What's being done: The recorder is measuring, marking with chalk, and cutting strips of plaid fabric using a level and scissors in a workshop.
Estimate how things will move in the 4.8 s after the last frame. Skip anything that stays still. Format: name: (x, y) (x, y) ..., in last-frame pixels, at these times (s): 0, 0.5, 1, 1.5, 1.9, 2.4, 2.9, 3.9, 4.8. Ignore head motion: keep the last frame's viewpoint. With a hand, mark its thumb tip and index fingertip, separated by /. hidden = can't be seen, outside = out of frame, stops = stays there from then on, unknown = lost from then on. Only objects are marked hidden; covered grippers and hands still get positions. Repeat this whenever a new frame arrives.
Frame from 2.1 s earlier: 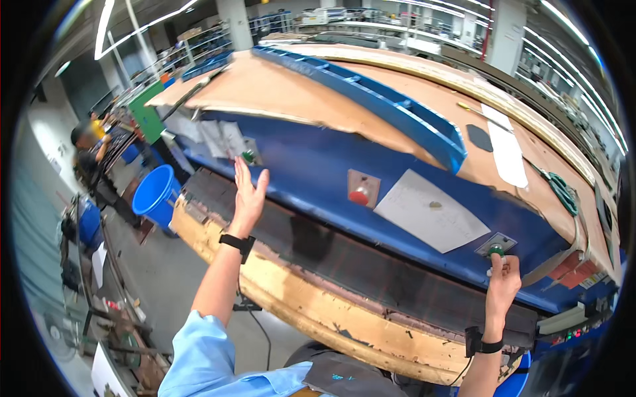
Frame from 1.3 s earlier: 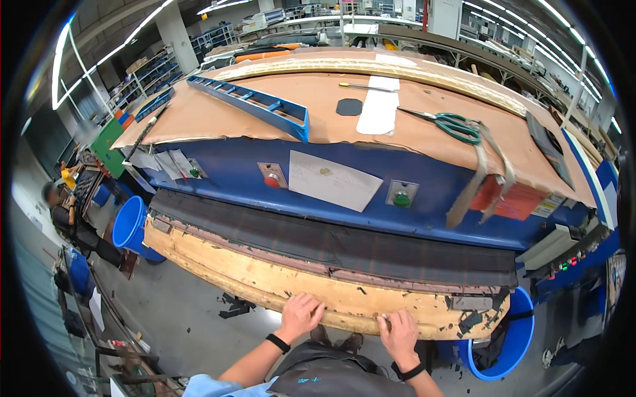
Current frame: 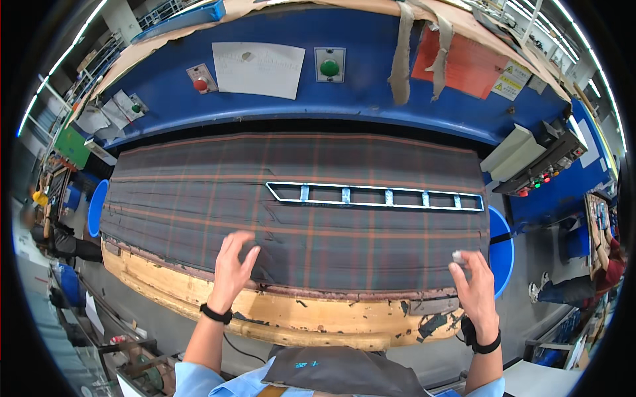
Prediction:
blue ladder-shaped cutting die: (383, 198) (363, 234) (367, 232) (360, 230) (364, 234) (347, 236) (348, 242) (357, 237) (372, 219)
left hand: (256, 251)/(252, 237) (274, 243)/(267, 211) (274, 239)/(268, 213) (273, 239)/(266, 212) (272, 240)/(266, 213) (266, 243)/(261, 215) unknown
right hand: (453, 267)/(459, 256) (365, 234)/(380, 190) (359, 233)/(373, 183) (318, 231)/(330, 180) (309, 229)/(313, 182) (432, 231)/(448, 199) (432, 232)/(447, 189) (403, 247)/(407, 220) (410, 232)/(409, 207)

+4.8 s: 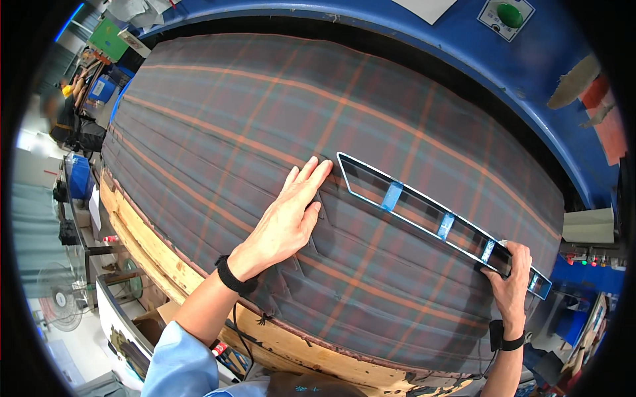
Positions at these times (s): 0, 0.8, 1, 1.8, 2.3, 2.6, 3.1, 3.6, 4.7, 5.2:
blue ladder-shaped cutting die: (445, 226) (449, 231) (454, 231) (450, 228) (453, 236) (466, 242) (466, 241) (463, 243) stops
left hand: (312, 205)/(330, 162) (316, 208)/(332, 163) (307, 206)/(320, 155) (319, 208)/(326, 159) (324, 197)/(324, 145) (321, 188)/(324, 145) (307, 183)/(311, 141) (307, 186)/(311, 142) (294, 187)/(305, 142) (296, 186)/(301, 142)
right hand: (487, 272)/(505, 246) (486, 274)/(503, 247) (488, 274)/(503, 247) (486, 273)/(503, 244) (529, 293)/(553, 276) (524, 292)/(542, 274) (524, 290)/(541, 272) (519, 292)/(538, 275) (515, 294)/(535, 275) (518, 289)/(535, 273)

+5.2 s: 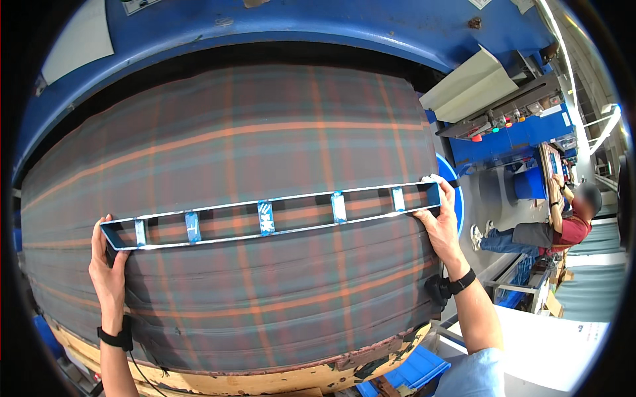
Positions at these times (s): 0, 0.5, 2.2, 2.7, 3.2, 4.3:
blue ladder-shaped cutting die: (268, 217) (272, 217) (264, 207) (299, 213) (300, 210) (278, 165)
left hand: (121, 253)/(101, 217) (115, 255)/(97, 219) (106, 261)/(94, 214) unknown
right hand: (410, 212)/(423, 182) (406, 216)/(420, 181) (415, 187)/(429, 164) (399, 182)/(414, 159) (403, 184)/(422, 159) (418, 159)/(418, 146)

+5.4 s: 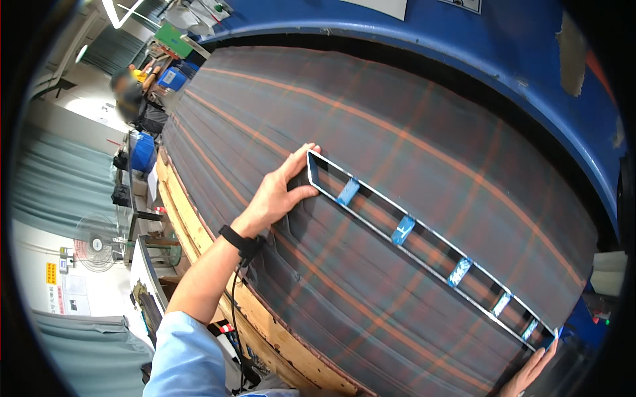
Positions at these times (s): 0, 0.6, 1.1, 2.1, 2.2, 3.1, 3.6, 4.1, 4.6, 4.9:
blue ladder-shaped cutting die: (437, 254) (455, 246) (457, 254) (453, 273) (453, 273) (455, 266) (456, 222) (457, 223) (455, 220) (477, 221)
left hand: (315, 191)/(312, 141) (320, 185)/(321, 139) (315, 189)/(320, 141) (299, 193)/(310, 145) (298, 193)/(310, 145) (308, 187)/(319, 144) (339, 166)/(346, 112) (340, 164)/(349, 115) (332, 162)/(343, 121) (328, 152)/(334, 113)
right hand: (541, 349)/(553, 335) (550, 340)/(559, 327) (544, 345)/(552, 333) (538, 352)/(547, 340) (538, 352)/(547, 340) (542, 350)/(552, 340) (570, 331)/(575, 320) (571, 330)/(575, 320) (570, 322)/(574, 314) (565, 313)/(571, 305)

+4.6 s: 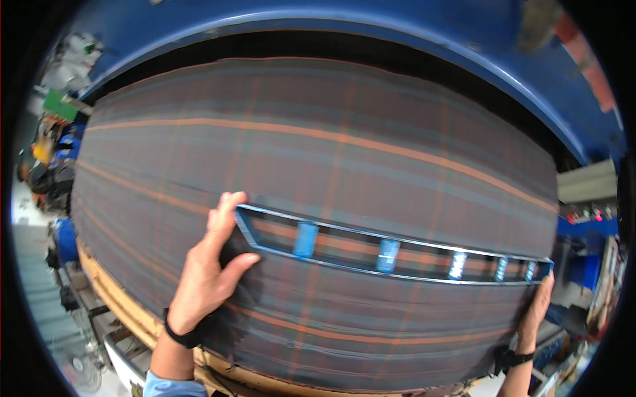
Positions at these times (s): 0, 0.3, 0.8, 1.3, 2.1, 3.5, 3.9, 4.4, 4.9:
blue ladder-shaped cutting die: (409, 259) (428, 265) (424, 262) (420, 246) (423, 246) (436, 246) (437, 234) (449, 216) (449, 216)
wooden sliding cutting table: (219, 372) (219, 372) (219, 372) (219, 372) (219, 372) (219, 372) (219, 372) (219, 372) outside
dark plaid fabric: (313, 213) (313, 213) (313, 213) (313, 213) (313, 213) (313, 213) (313, 213) (313, 213) (263, 211)
left hand: (248, 258)/(238, 202) (239, 253)/(223, 193) (233, 249)/(213, 189) (256, 241)/(241, 164) (258, 242)/(239, 159) (215, 212)/(199, 153) (213, 217)/(201, 139) (110, 297)/(105, 272) (171, 373)/(171, 370)
right hand: (547, 282)/(548, 268) (540, 281)/(543, 267) (539, 277)/(540, 262) (562, 269)/(560, 255) (564, 271)/(565, 259) (555, 260)/(553, 247) (561, 258)/(556, 245) (554, 320)/(564, 303) outside

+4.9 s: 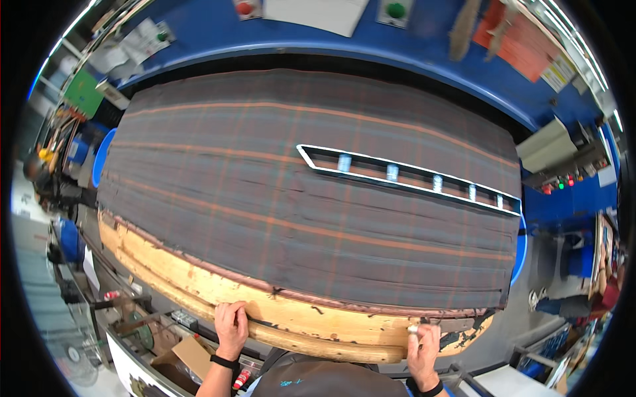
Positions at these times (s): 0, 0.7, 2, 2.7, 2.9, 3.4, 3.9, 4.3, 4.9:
wooden sliding cutting table: (288, 318) (263, 311) (240, 289) (240, 289) (251, 289) (255, 295) (253, 326) (255, 351) (258, 374)
dark plaid fabric: (308, 184) (286, 185) (255, 211) (255, 211) (262, 210) (263, 218) (263, 253) (263, 266) (253, 313)
left hand: (241, 308)/(243, 304) (244, 306)/(244, 306) (131, 200)/(113, 180) (210, 288)/(209, 285) (242, 305)/(237, 307) (246, 303)/(243, 303) (250, 328)/(246, 331) (247, 346)/(244, 349) (268, 321)/(254, 308)
right hand: (411, 337)/(415, 330) (389, 338)/(390, 338) (422, 211)/(444, 217) (353, 318)/(359, 320) (330, 332)/(340, 333) (327, 327)/(340, 329) (325, 356)/(335, 352) (381, 387)/(388, 380) (386, 311)/(404, 300)

